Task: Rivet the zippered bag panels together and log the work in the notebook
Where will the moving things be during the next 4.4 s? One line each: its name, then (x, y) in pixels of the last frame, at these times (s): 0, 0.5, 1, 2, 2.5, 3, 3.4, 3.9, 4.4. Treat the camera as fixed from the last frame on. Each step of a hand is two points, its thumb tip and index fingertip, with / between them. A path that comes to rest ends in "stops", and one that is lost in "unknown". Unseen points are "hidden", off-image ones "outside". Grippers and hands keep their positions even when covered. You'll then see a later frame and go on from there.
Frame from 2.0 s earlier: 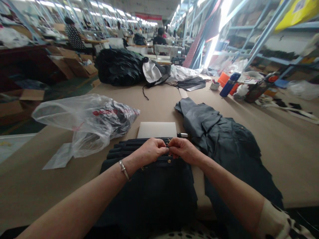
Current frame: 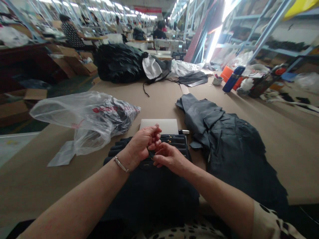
small metal hammer with black grip: (186, 141) (186, 141) (186, 141) (186, 141) (186, 141) (186, 141) (186, 145) (192, 146) (181, 145)
small black zipper pull tab: (153, 153) (159, 153) (167, 155) (163, 159) stops
left hand: (161, 126)/(160, 131) (156, 131)/(154, 135) (169, 152)/(164, 157) (151, 153)/(149, 156) unknown
right hand: (152, 159)/(154, 154) (160, 156)/(162, 155) (170, 154)/(171, 154) (174, 158)/(173, 159) (173, 158)/(173, 161) (195, 167)/(188, 156) (190, 161)/(186, 159) (205, 167)/(200, 149) (196, 163)/(190, 154)

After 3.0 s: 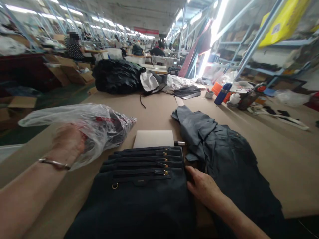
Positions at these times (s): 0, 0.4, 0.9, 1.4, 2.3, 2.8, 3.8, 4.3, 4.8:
stack of dark zippered bag panels: (141, 196) (141, 196) (141, 196) (141, 196) (141, 196) (141, 196) (134, 206) outside hidden
small metal hammer with black grip: (183, 158) (183, 159) (187, 159) (177, 160) (176, 168) (186, 170) (195, 161) hidden hidden
right hand: (191, 181)/(185, 169) (187, 175)/(183, 172) (202, 181)/(196, 161) (192, 177)/(187, 167) (196, 186)/(189, 171) (201, 196)/(195, 180) (210, 182)/(206, 168) unknown

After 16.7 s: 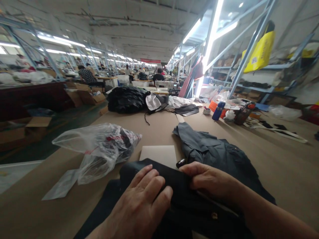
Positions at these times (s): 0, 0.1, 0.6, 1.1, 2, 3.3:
dark zippered bag panel: (177, 196) (173, 200) (171, 197) outside (151, 209) (155, 197)
dark zippered bag panel: hidden hidden hidden hidden (224, 171) (208, 146)
left hand: (164, 198)/(173, 193) (161, 198)/(164, 203) (151, 208)/(162, 210) (134, 204)/(128, 212) (146, 200)/(159, 192) (158, 183)/(162, 175)
right hand: (194, 194)/(178, 187) (192, 204)/(175, 200) (210, 206)/(193, 194) (183, 215)/(183, 221) (173, 186)/(177, 188) (220, 130)/(210, 131)

